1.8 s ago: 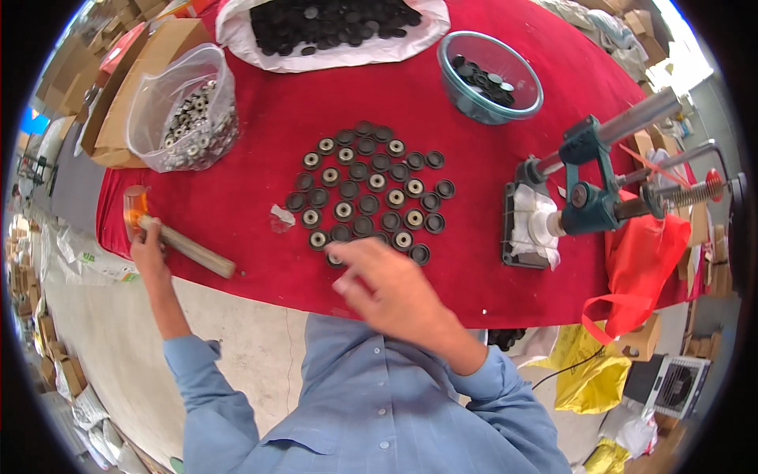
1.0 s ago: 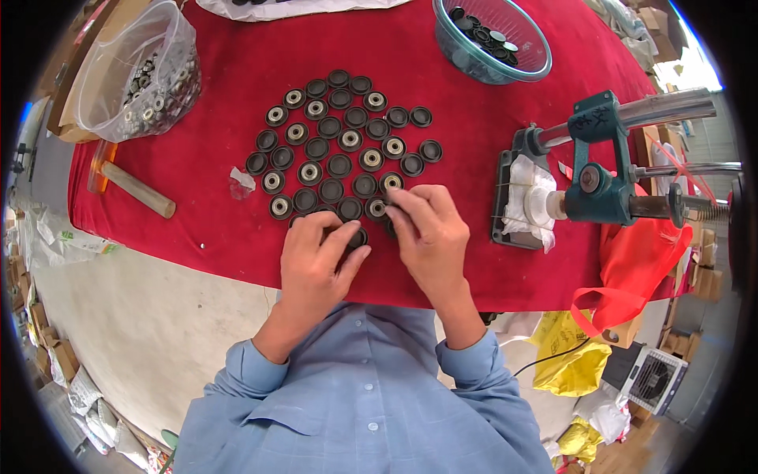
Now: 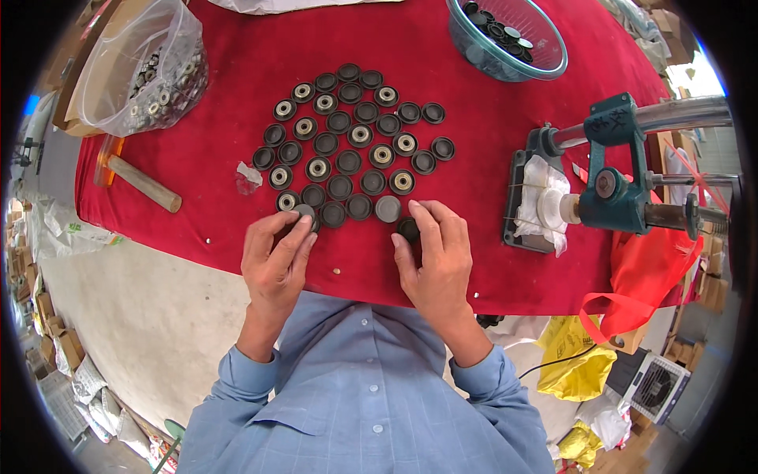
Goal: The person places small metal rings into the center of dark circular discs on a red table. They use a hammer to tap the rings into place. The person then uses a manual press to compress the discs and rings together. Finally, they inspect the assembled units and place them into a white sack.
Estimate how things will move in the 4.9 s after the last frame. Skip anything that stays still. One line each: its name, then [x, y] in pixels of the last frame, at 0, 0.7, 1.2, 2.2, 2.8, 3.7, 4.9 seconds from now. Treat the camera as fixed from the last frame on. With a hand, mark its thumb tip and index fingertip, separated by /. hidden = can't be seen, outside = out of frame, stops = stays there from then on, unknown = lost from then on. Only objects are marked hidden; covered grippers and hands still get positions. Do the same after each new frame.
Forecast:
dark round cap: [407, 229] [409, 177] [406, 183] stops
dark round cap: [358, 207] [358, 207] [358, 207] [365, 225] [383, 151] [384, 158] [385, 159]
dark round cap: [313, 196] [313, 196] [313, 196] [321, 201] [262, 202] [289, 199] hidden
dark round cap: [372, 182] [372, 182] [372, 182] [372, 182] [372, 182] [372, 182] [407, 142]
left hand: [306, 233]/[307, 219] [307, 243]/[315, 227] [309, 251]/[317, 228] [323, 203]/[312, 188] [266, 208]/[253, 197] [292, 221]/[294, 203] [329, 199]/[322, 178]
right hand: [398, 238]/[410, 209] [415, 183]/[418, 171] [415, 208]/[407, 189] [362, 223]/[365, 201] [388, 161]/[387, 148] [397, 182]/[387, 159] [413, 155]/[411, 140]

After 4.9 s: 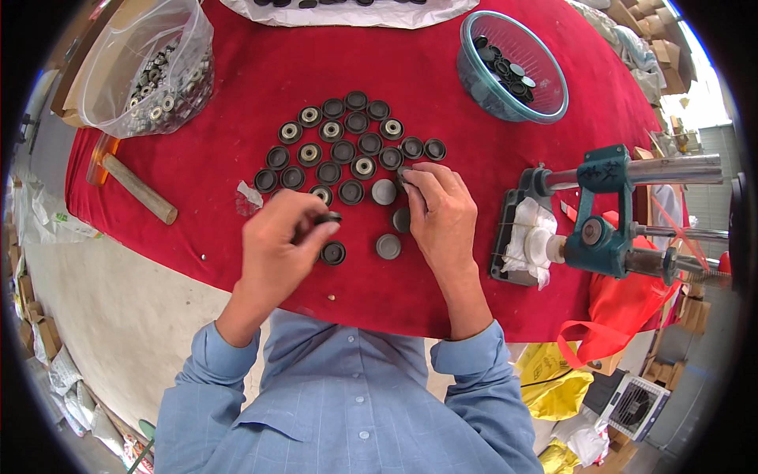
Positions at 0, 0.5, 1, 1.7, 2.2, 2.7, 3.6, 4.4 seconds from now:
dark round cap: [328, 218] [273, 200] [283, 202] [282, 204] hidden hidden hidden hidden
dark round cap: [421, 200] [421, 200] [421, 200] [420, 194] [364, 162] [362, 165] stops
dark round cap: [440, 186] [440, 186] [440, 186] hidden hidden hidden [426, 169] [412, 127]
dark round cap: [291, 178] [291, 178] [291, 178] [291, 178] [291, 178] [291, 177] [320, 181] [326, 191]
left hand: [327, 227]/[322, 208] [270, 210]/[269, 195] [286, 226]/[285, 203] [285, 233]/[288, 204] [291, 235]/[291, 205] [285, 196]/[281, 171] [314, 191]/[315, 174] [322, 209]/[330, 196]
right hand: [409, 189]/[409, 174] [413, 216]/[407, 185] [458, 203]/[462, 177] [417, 201]/[424, 178] [370, 171]/[368, 163] [369, 183]/[364, 164] [424, 179]/[440, 160] [414, 132]/[416, 117]

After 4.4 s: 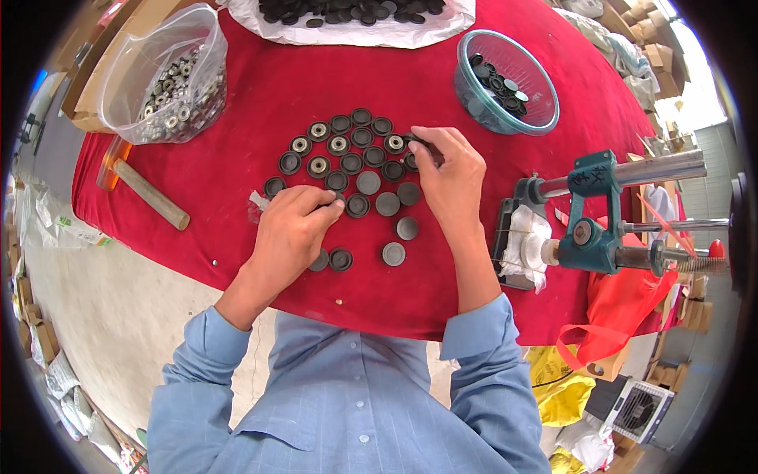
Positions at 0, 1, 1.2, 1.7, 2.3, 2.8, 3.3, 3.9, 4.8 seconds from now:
dark round cap: [413, 141] [392, 143] hidden hidden hidden hidden [393, 144] stops
dark round cap: [274, 187] [273, 187] [274, 186] [301, 137] [301, 143] [301, 146] stops
dark round cap: [289, 162] [289, 162] [289, 162] hidden hidden hidden [276, 159] [319, 163] hidden
dark round cap: hidden hidden hidden [351, 165] [352, 142] [339, 144] stops
dark round cap: hidden hidden hidden hidden hidden hidden [337, 182] [352, 147] [318, 134]
left hand: [329, 218]/[338, 205] [280, 191]/[276, 171] [280, 192]/[274, 173] [303, 145]/[305, 131] [296, 171]/[306, 146] [294, 174]/[295, 147] [288, 165]/[283, 149] [314, 185]/[323, 170] [315, 200]/[322, 179]
right hand: [415, 146]/[417, 132] [407, 168]/[395, 146] [383, 165]/[381, 147] [351, 170]/[358, 151] [352, 144]/[352, 135] [350, 161]/[341, 149] [340, 183]/[340, 167] [356, 147]/[359, 134] [331, 163]/[323, 141]

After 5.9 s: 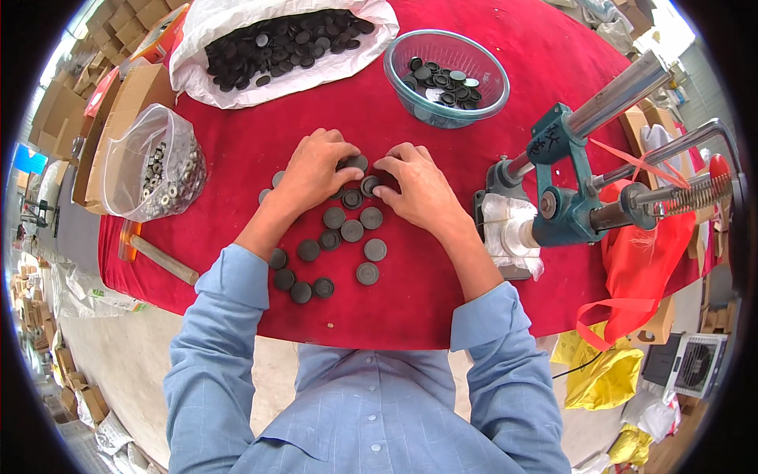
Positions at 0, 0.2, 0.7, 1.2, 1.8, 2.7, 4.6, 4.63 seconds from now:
dark round cap: [356, 162] [363, 149] stops
dark round cap: [386, 181] [383, 182] [375, 183] [391, 153] hidden hidden hidden hidden
left hand: [357, 175]/[356, 154] [351, 152]/[345, 130] [314, 173]/[322, 144] [308, 173]/[315, 152] [318, 161]/[323, 144] [325, 181]/[332, 161] [360, 105]/[359, 97] [332, 140]/[332, 132]
right hand: [379, 191]/[379, 165] [375, 197]/[370, 172] [377, 192]/[376, 175] [384, 159]/[386, 146] [347, 171]/[345, 158] [351, 202]/[345, 179] [374, 234]/[369, 224] [363, 243]/[359, 235]

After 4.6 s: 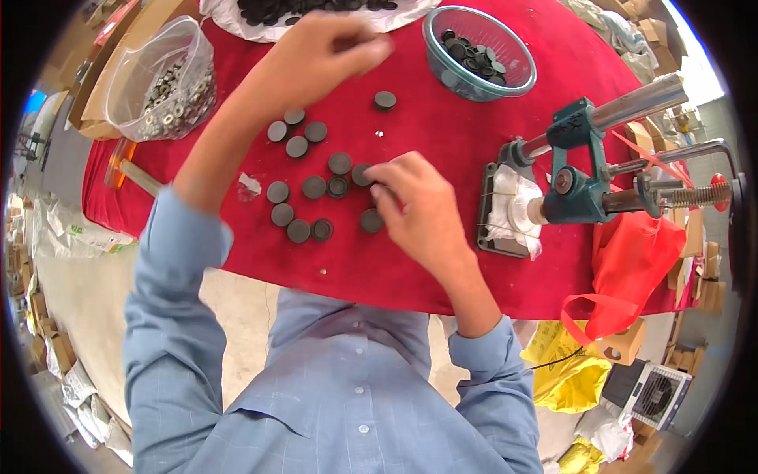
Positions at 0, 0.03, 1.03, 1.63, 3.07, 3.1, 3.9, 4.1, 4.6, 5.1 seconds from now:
dark round cap: [298, 231] [298, 231] [298, 231] [298, 231] [307, 204] [307, 200] hidden hidden hidden hidden
dark round cap: [371, 220] [371, 220] [371, 220] [371, 220] [347, 199] [348, 196] hidden hidden hidden [346, 199]
dark round cap: [340, 164] [340, 164] [340, 164] [340, 164] [327, 165] [326, 160] stops
dark round cap: [385, 101] [385, 101] [385, 101] [385, 101] [344, 152] stops
dark round cap: [277, 132] [277, 132] [277, 132] [277, 132] [299, 136] stops
dark round cap: [294, 116] [294, 116] [294, 116] [294, 116] [316, 124] [315, 119] stops
left hand: [393, 50]/[389, 45] [359, 76]/[357, 71] [268, 234]/[265, 222] [245, 210]/[235, 187] [330, 223]/[294, 137] [329, 221]/[294, 135] [352, 201]/[345, 152] [349, 199]/[344, 152] [370, 241]/[365, 193] [320, 220]/[312, 177]
right hand: [381, 182]/[377, 170] [367, 190]/[365, 181] [342, 246]/[335, 239] [444, 60]/[447, 47] [325, 216]/[358, 140] [325, 211]/[354, 137] [412, 190]/[420, 163] [410, 192]/[419, 163] [408, 197]/[409, 174] [409, 197]/[408, 175]

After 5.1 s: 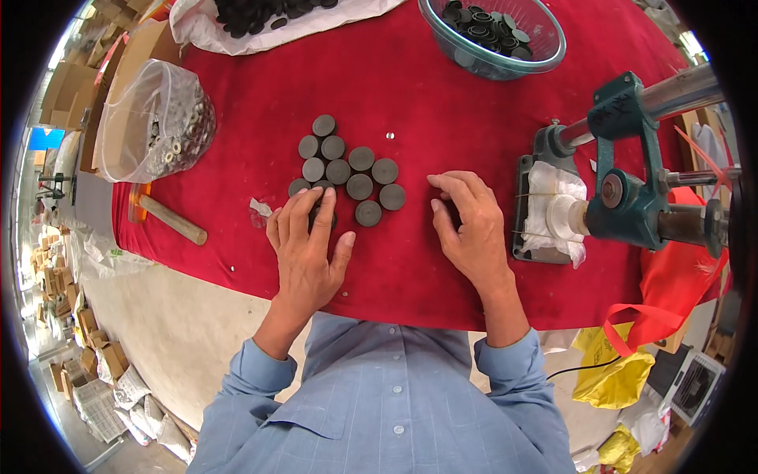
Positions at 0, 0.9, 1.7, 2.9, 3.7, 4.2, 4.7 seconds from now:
left hand: [343, 235]/[328, 191] [340, 237]/[324, 188] [341, 262]/[313, 214] [321, 238]/[299, 194] [322, 205]/[314, 166] [344, 194]/[337, 152] [337, 168]/[327, 129]

